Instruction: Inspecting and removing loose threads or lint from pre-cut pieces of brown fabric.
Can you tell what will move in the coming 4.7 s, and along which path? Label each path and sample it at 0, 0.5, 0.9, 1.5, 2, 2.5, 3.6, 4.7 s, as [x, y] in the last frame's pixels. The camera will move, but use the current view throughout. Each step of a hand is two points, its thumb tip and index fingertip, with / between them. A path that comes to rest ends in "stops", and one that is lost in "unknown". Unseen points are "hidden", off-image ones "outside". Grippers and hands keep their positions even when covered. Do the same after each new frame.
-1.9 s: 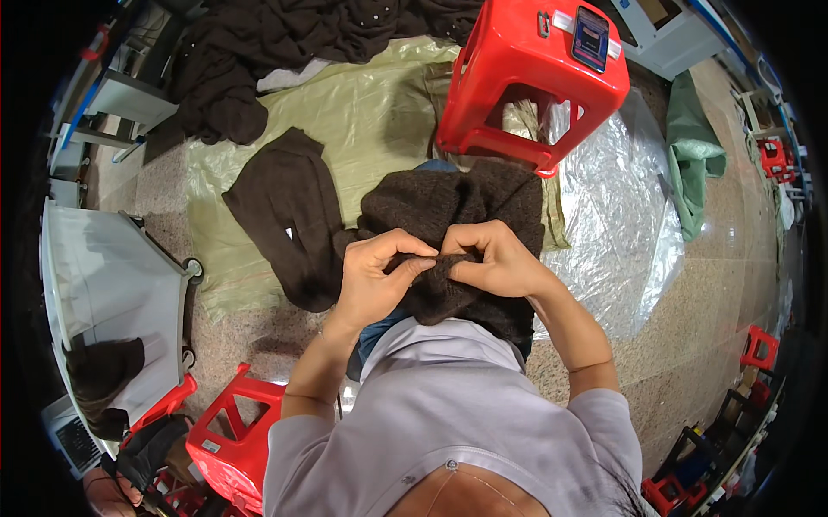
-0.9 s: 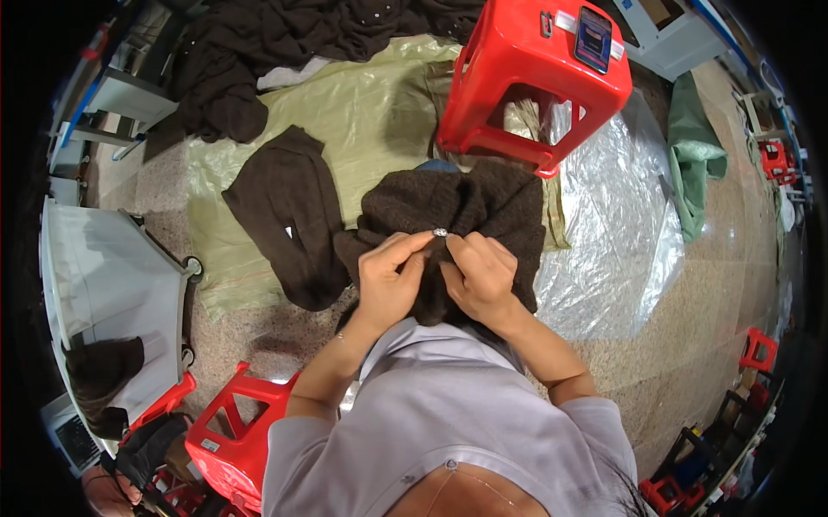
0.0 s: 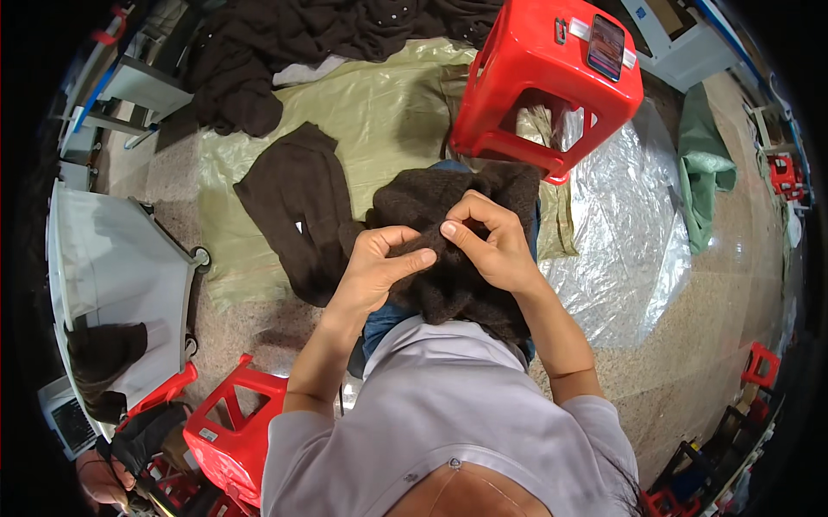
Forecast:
left hand: [429, 253]/[430, 246] [404, 221]/[413, 211] [362, 216]/[373, 208] [432, 235]/[435, 227] [429, 262]/[432, 252] [417, 243]/[416, 237] [412, 259]/[411, 256] [428, 262]/[428, 254]
right hand: [446, 230]/[455, 232] [436, 259]/[444, 245] [534, 244]/[532, 231] [459, 256]/[456, 243] [457, 270]/[449, 252] [449, 256]/[446, 237] [441, 275]/[442, 258] [448, 257]/[448, 243]

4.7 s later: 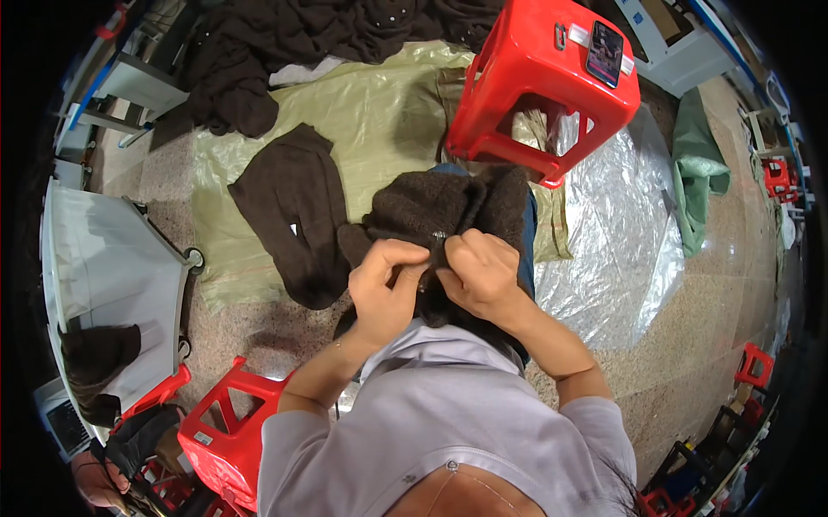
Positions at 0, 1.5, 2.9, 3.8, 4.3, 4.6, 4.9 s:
dark brown knit garment with buttons: [445, 233] outside hidden hidden hidden hidden hidden
dark brown knit garment with buttons: [291, 209] [291, 209] [296, 211] [296, 202] [235, 198] [71, 251] [565, 250]
left hand: [429, 266]/[429, 258] [302, 247]/[299, 236] [314, 288]/[312, 289] [305, 276]/[301, 285] [158, 273]/[158, 247] unknown

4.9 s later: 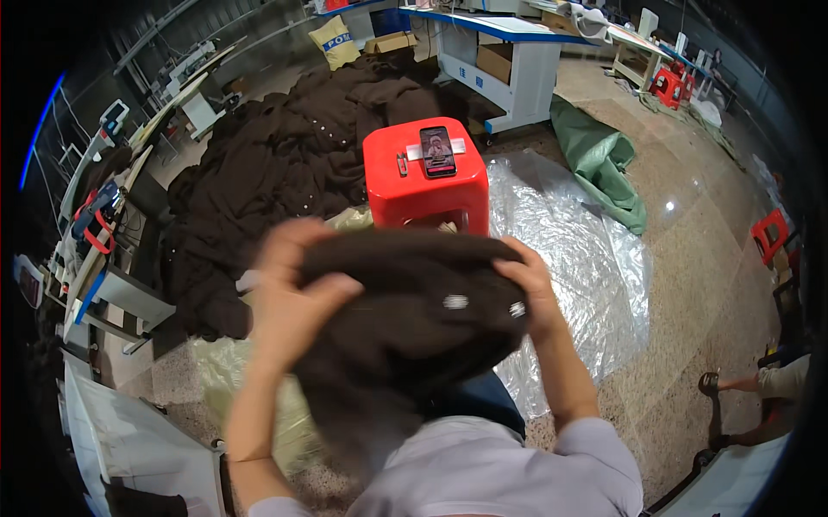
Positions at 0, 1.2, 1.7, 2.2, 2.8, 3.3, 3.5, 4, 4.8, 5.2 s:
dark brown knit garment with buttons: [401, 317] [419, 344] [417, 343] [418, 345] [420, 344] [406, 344] [417, 357] [421, 356] [413, 352] [410, 347]
left hand: [340, 283]/[322, 235] [400, 327]/[392, 316] [400, 326]/[392, 316] [401, 326]/[393, 316] [399, 326]/[392, 316] [406, 369]/[402, 364] [425, 378]/[422, 372] [414, 376]/[407, 372] [392, 364]/[387, 362] [388, 365]/[383, 360]
right hand: [493, 267]/[477, 249] [449, 142]/[433, 129] [447, 142]/[432, 129] [466, 150]/[452, 142] [466, 160]/[448, 152] [495, 280]/[488, 269] [494, 314]/[491, 303] [499, 326]/[503, 323] [470, 167]/[458, 152] [459, 159]/[446, 150]

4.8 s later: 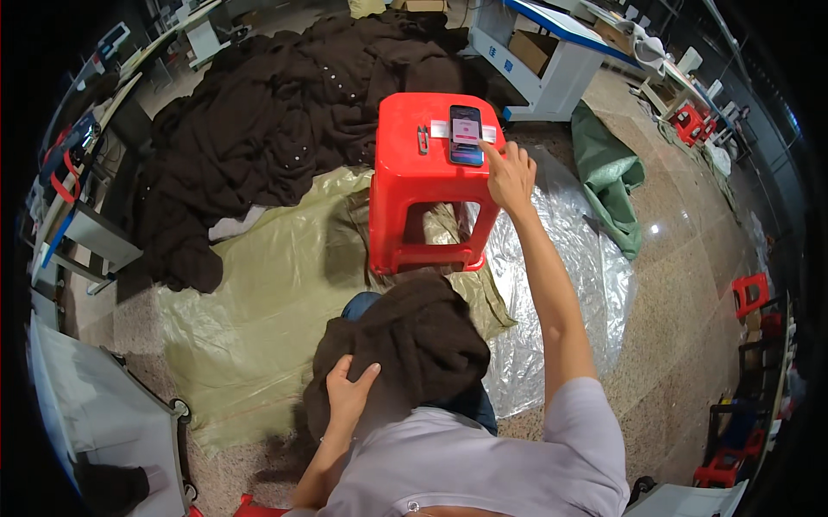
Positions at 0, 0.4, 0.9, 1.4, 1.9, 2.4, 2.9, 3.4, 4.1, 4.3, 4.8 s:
dark brown knit garment with buttons: [399, 354] [396, 348] [396, 353] [405, 352] [400, 355] [384, 362] [380, 364] [376, 361] [372, 360] [372, 357] [372, 367]
left hand: [375, 366]/[369, 362] [370, 365]/[364, 358] [354, 368]/[348, 359] [326, 378]/[331, 364] [315, 372]/[319, 358] [377, 367]/[376, 355] [355, 355]/[354, 347] [360, 372]/[363, 360] [355, 379]/[350, 376] [359, 376]/[355, 374] [373, 392]/[365, 374]
right hand: [495, 162]/[486, 143] [481, 149]/[469, 135] [487, 195]/[487, 178] [478, 317]/[480, 309] [520, 298]/[520, 291] [417, 387]/[403, 381] [386, 390]/[375, 382] [387, 381]/[374, 372] [371, 385]/[383, 384] [376, 382]/[380, 378] [415, 336]/[414, 325]

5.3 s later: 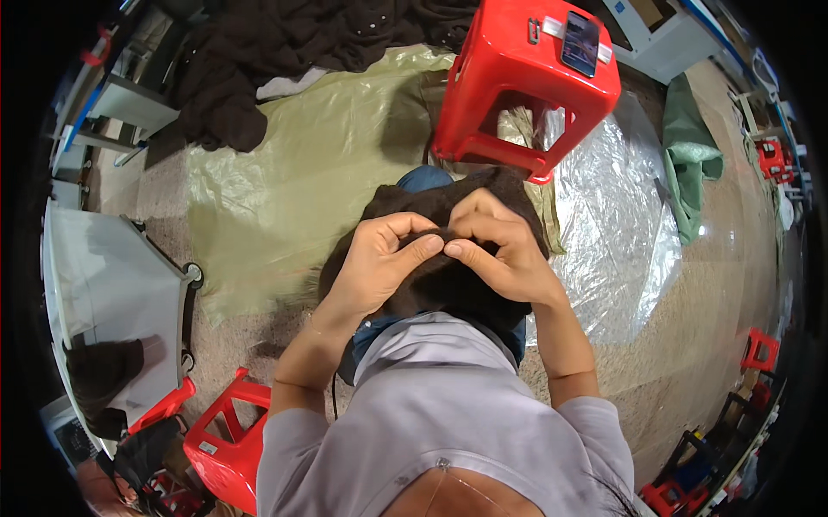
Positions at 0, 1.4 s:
left hand: [438, 242]/[443, 239] [432, 226]/[440, 225]
right hand: [453, 248]/[452, 233] [484, 267]/[485, 252]

